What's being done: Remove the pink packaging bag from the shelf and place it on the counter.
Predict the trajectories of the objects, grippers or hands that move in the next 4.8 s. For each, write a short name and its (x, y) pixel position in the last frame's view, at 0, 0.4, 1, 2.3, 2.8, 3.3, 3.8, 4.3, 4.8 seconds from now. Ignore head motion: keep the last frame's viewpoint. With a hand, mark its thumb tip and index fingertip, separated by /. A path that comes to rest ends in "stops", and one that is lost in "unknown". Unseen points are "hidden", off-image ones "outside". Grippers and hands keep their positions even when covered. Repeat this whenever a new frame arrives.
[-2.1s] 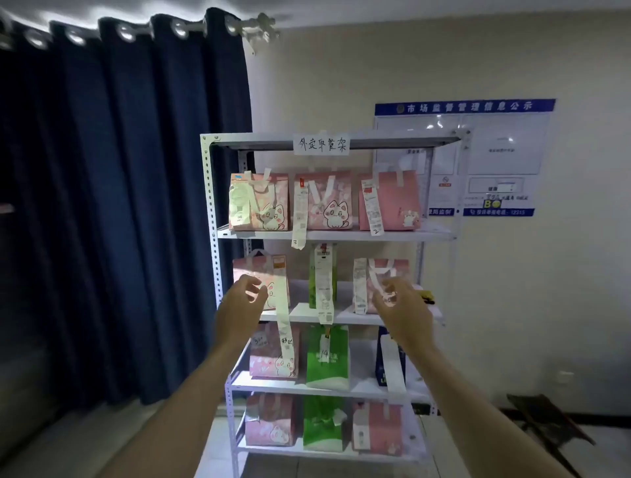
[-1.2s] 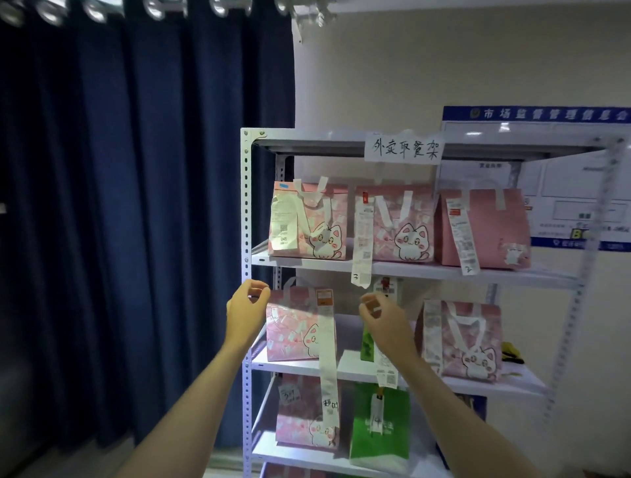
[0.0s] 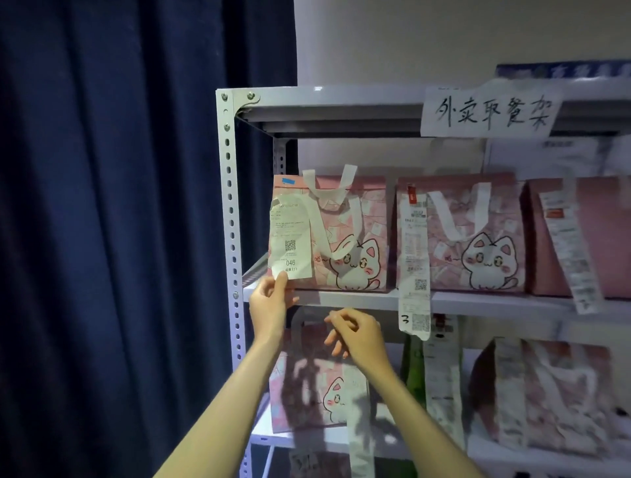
left hand: (285, 274)/(289, 284) (339, 322)/(340, 328) (430, 331)/(424, 342) (580, 335)/(579, 342) (448, 424)/(449, 429) (344, 442)/(342, 433) outside outside (321, 435)/(308, 420)
right hand: (333, 315)/(326, 324) (428, 346)/(417, 355) (443, 341)/(439, 350) (605, 338)/(600, 346) (466, 417)/(464, 423) (383, 440)/(377, 426) outside outside (374, 445)/(378, 425)

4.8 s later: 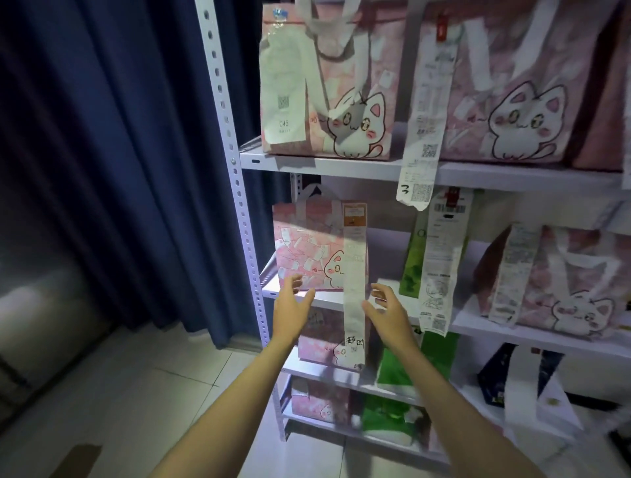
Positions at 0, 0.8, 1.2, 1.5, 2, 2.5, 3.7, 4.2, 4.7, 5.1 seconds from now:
pink cat-print bag with long receipt: (320, 246) (321, 246) (333, 273) (405, 348) outside outside hidden hidden hidden hidden
left hand: (314, 290)/(304, 279) (304, 264)/(290, 242) (311, 291)/(296, 267) (376, 364)/(355, 330) outside outside unknown
right hand: (361, 301)/(368, 288) (346, 271)/(357, 254) (360, 300)/(376, 281) (442, 393)/(472, 372) outside unknown

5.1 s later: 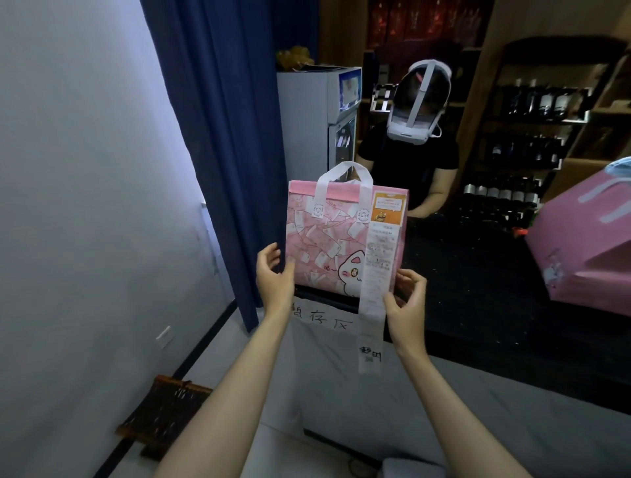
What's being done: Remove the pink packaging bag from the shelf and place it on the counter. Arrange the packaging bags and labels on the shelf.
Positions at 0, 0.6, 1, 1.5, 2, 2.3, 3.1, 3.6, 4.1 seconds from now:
pink cat-print bag with long receipt: (345, 240) (350, 262) (350, 262) hidden hidden hidden hidden hidden hidden
left hand: (291, 261)/(279, 245) (244, 468)/(242, 457) outside unknown
right hand: (380, 288)/(397, 272) (364, 453)/(362, 428) outside unknown

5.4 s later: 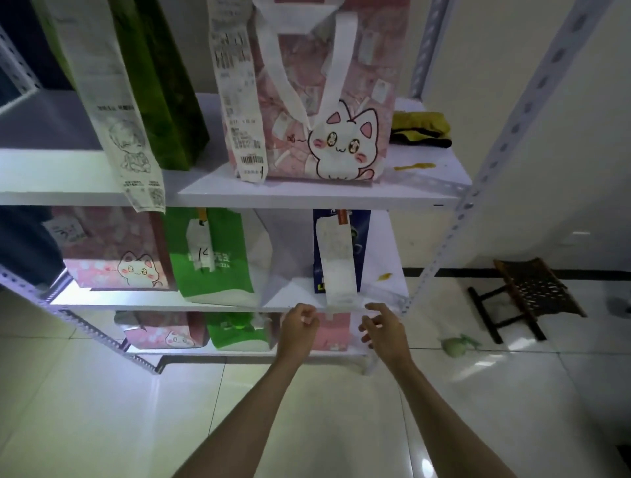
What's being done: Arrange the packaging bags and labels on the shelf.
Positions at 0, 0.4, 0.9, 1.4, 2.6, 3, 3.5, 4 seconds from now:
left hand: (315, 320)/(316, 312) (326, 302)/(325, 300) (325, 308)/(324, 308) (214, 299)/(213, 302) (215, 266)/(194, 259) (155, 282)/(143, 282) (107, 257)/(87, 245) (106, 268)/(93, 253)
right hand: (365, 316)/(365, 308) (351, 306)/(349, 315) (343, 319)/(342, 328) (251, 314)/(249, 318) (247, 302)/(246, 303) (190, 318)/(189, 320) (162, 310)/(157, 300) (166, 309)/(159, 306)

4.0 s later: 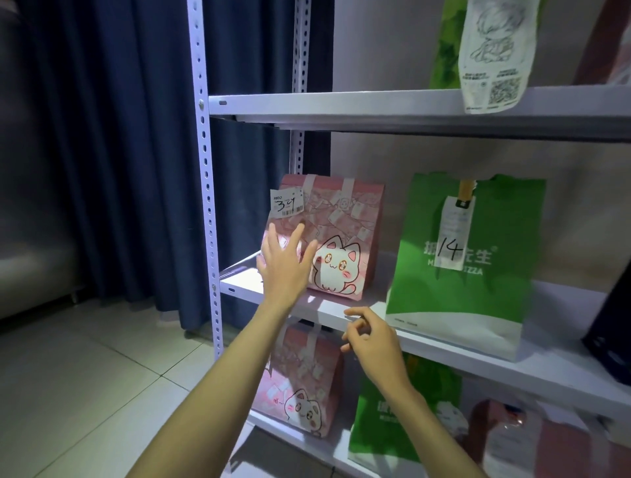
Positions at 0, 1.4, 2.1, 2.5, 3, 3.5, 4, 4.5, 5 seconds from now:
left hand: (314, 241)/(302, 227) (306, 389)/(312, 376) (439, 435)/(434, 434) (442, 460)/(441, 466) outside outside outside unknown
right hand: (351, 324)/(345, 317) (386, 434)/(378, 426) (460, 439)/(459, 451) outside outside outside outside unknown

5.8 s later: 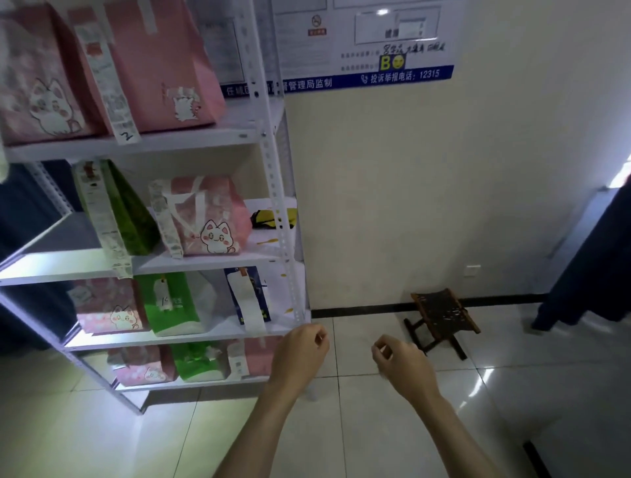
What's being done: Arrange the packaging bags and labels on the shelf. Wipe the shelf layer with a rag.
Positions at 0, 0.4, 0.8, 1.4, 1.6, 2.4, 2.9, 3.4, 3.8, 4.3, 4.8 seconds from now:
yellow rag with black trim: (271, 219) (271, 219) (271, 219) (271, 219) (271, 219) (273, 218) (271, 222) (280, 217) (276, 234) (274, 237) (284, 235)
left hand: (325, 335)/(325, 345) (343, 275)/(342, 284) (338, 238)/(337, 247) (319, 218)/(321, 220) (305, 217)/(307, 218) (271, 184)/(276, 186) (270, 188)/(273, 186) (266, 186)/(272, 195) (267, 187)/(277, 181) (271, 179)/(279, 173) (267, 186)/(278, 179)
right hand: (373, 348)/(375, 355) (376, 287)/(378, 292) (360, 249)/(361, 252) (337, 221)/(341, 226) (314, 218)/(319, 222) (271, 223)/(261, 221) (274, 233)/(261, 226) (272, 221)/(264, 218) (268, 239)/(268, 242) (266, 241)/(262, 242) (278, 240)/(270, 239)

